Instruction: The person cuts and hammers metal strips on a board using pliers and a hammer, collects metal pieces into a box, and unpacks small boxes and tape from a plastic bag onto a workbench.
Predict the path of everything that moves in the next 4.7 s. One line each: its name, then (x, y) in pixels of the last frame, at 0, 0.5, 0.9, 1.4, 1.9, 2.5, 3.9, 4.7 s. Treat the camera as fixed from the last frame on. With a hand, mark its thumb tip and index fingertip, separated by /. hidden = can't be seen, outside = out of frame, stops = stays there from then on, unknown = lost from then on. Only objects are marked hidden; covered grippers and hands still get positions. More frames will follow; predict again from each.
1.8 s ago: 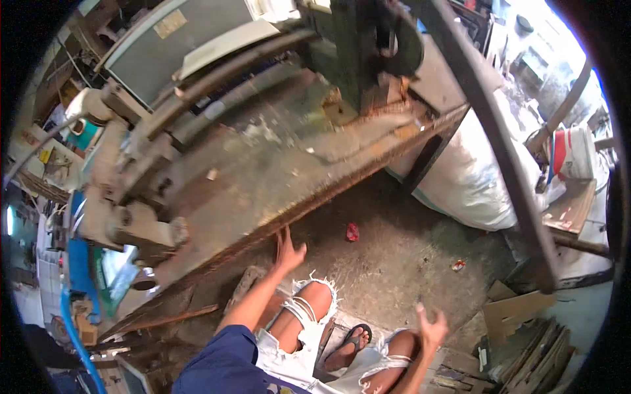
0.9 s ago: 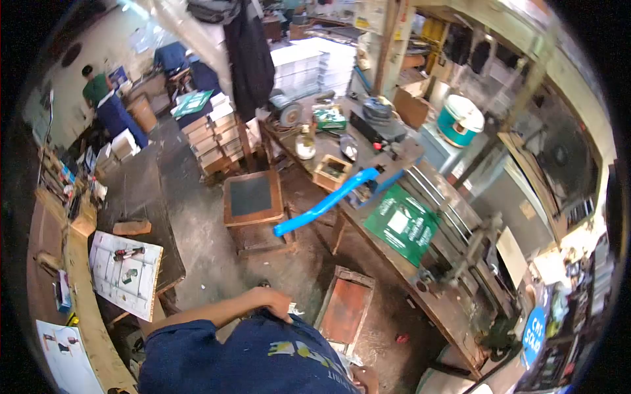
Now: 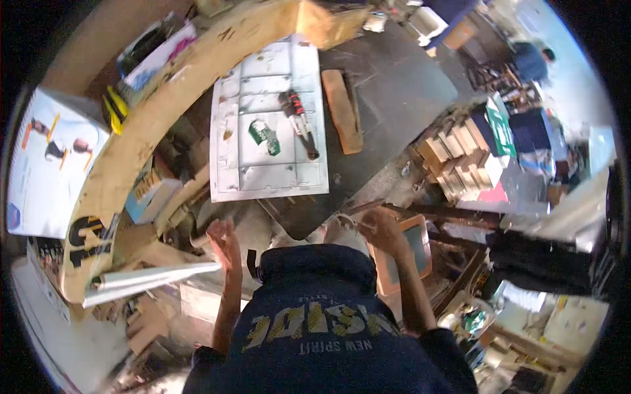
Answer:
long wooden block: (342, 110) (341, 98) (351, 97) (351, 97) (351, 97) (351, 97) hidden hidden
left hand: (229, 221)/(219, 219) (231, 206)/(225, 210) (281, 133)/(284, 136) (416, 69)/(416, 74) (433, 62)/(428, 64) (462, 1)/outside unknown
right hand: (359, 227)/(364, 219) (347, 115)/(346, 94) (384, 108)/(387, 108) (465, 118)/(460, 116) (466, 102)/(464, 104) (451, 75)/(452, 75) unknown

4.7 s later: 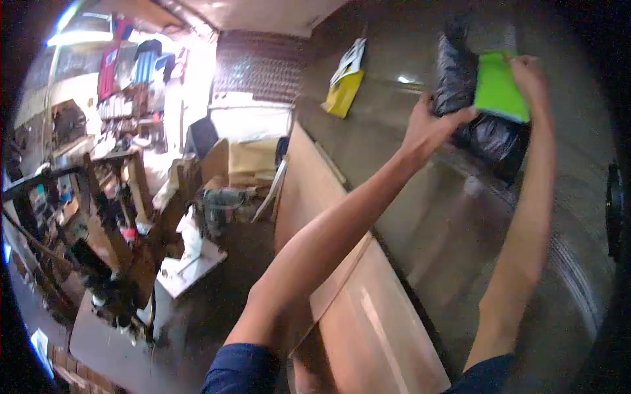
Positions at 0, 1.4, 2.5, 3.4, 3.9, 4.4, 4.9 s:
black plastic bag: (480, 123) (179, 359) (123, 367) (156, 376) (156, 372) (155, 380) (145, 372)
flat green and black package: (501, 87) (211, 339) (168, 355) stops
left hand: (469, 112)/(440, 99) (205, 380)/(181, 356) (129, 384)/(118, 374) (155, 392)/(151, 372) (156, 392)/(145, 370) outside/(136, 379) outside/(129, 376)
right hand: (503, 55)/(510, 62) (211, 328)/(215, 325) (135, 386)/(131, 383) (191, 392)/(188, 391) (186, 377)/(172, 355) (181, 389)/(177, 389) (149, 389)/(138, 382)

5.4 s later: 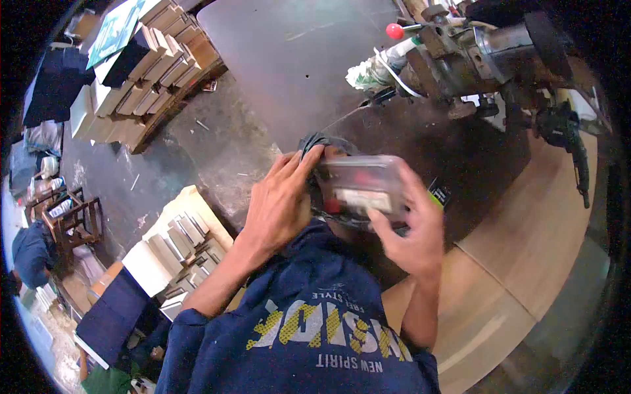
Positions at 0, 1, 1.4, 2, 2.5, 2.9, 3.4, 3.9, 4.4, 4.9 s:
black plastic bag: (325, 153) (380, 142) (380, 142) (383, 171) (374, 172) (382, 190) (396, 202) (381, 172) (378, 180) (368, 181)
clear plastic case: (361, 187) (397, 195) (269, 92) (275, 95) stops
tape rolls with a pink box: hidden hidden hidden (360, 188) (363, 189) (435, 234) (403, 150) stops
small pink box: hidden hidden hidden hidden hidden hidden (371, 179) (368, 184) (427, 183) (393, 172)
left hand: (300, 193)/(319, 146) (337, 224)/(346, 188) (254, 101)/(253, 102) (311, 192)/(331, 133) (307, 208)/(353, 185) (316, 216)/(347, 172) (331, 197)/(364, 151) (342, 199)/(348, 157) (324, 197)/(342, 153) (328, 196)/(341, 147)
right hand: (375, 214)/(396, 155) (406, 237)/(436, 177) (416, 196)/(420, 181) (359, 197)/(370, 168) (374, 197)/(378, 183) (435, 242)/(457, 216) (401, 155)/(411, 150) (376, 198)/(378, 188) (419, 200)/(437, 179) (392, 190)/(411, 166)

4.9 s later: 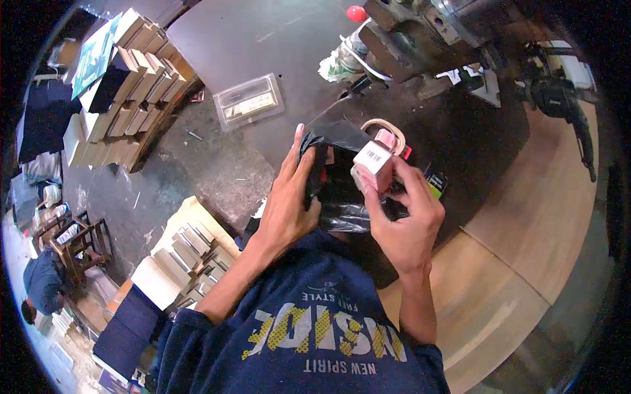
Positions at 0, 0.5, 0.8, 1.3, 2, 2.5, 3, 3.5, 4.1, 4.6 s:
black plastic bag: (342, 179) (320, 183) (335, 162) (328, 168) (349, 157) (349, 157) (351, 159) (352, 170) (358, 169) (353, 177)
small pink box: (374, 165) (298, 97) (303, 98) stops
pair of small pink boxes: hidden hidden (306, 179) (319, 188) (344, 207) (328, 218) (244, 126) (276, 126) stops
left hand: (308, 198)/(314, 146) (295, 198)/(305, 157) (291, 191)/(297, 141) (285, 197)/(283, 144) (282, 213)/(293, 154) (309, 233)/(307, 182) (254, 140)/(249, 125) (282, 140)/(273, 112) (324, 178)/(323, 159) (320, 184)/(331, 148)
right hand: (371, 186)/(389, 157) (295, 98)/(311, 87) (334, 197)/(333, 172) (298, 192)/(308, 147) (351, 231)/(358, 195) (338, 244)/(355, 184) (349, 183)/(341, 166) (346, 219)/(337, 192) (385, 186)/(395, 166) (361, 179)/(366, 161)

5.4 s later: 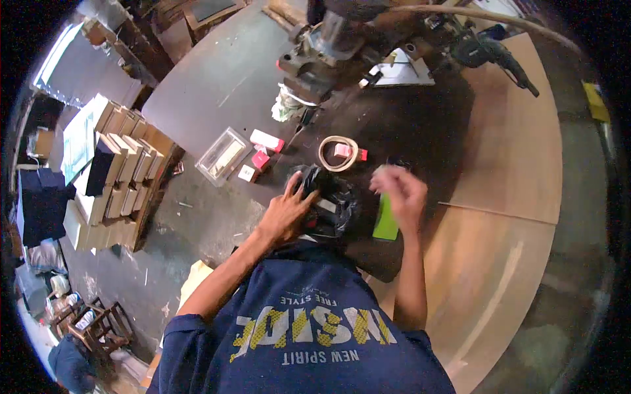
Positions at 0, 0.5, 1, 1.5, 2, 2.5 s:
black plastic bag: (325, 202) (320, 232) (195, 218) (118, 206) (121, 109) (188, 61)
tape rolls with a pink box: (340, 153) (339, 164) (317, 173) (226, 105) (231, 91) (241, 92)
left hand: (303, 217)/(315, 188) (298, 255)/(303, 229) (194, 256)/(181, 233) (123, 235)/(114, 219) (111, 132)/(116, 112) (167, 61)/(184, 52)
right hand: (379, 178)/(377, 171) (343, 180)/(345, 160) (316, 189)/(325, 174) (210, 116)/(225, 104) (203, 89)/(212, 102) (170, 124)/(178, 126)

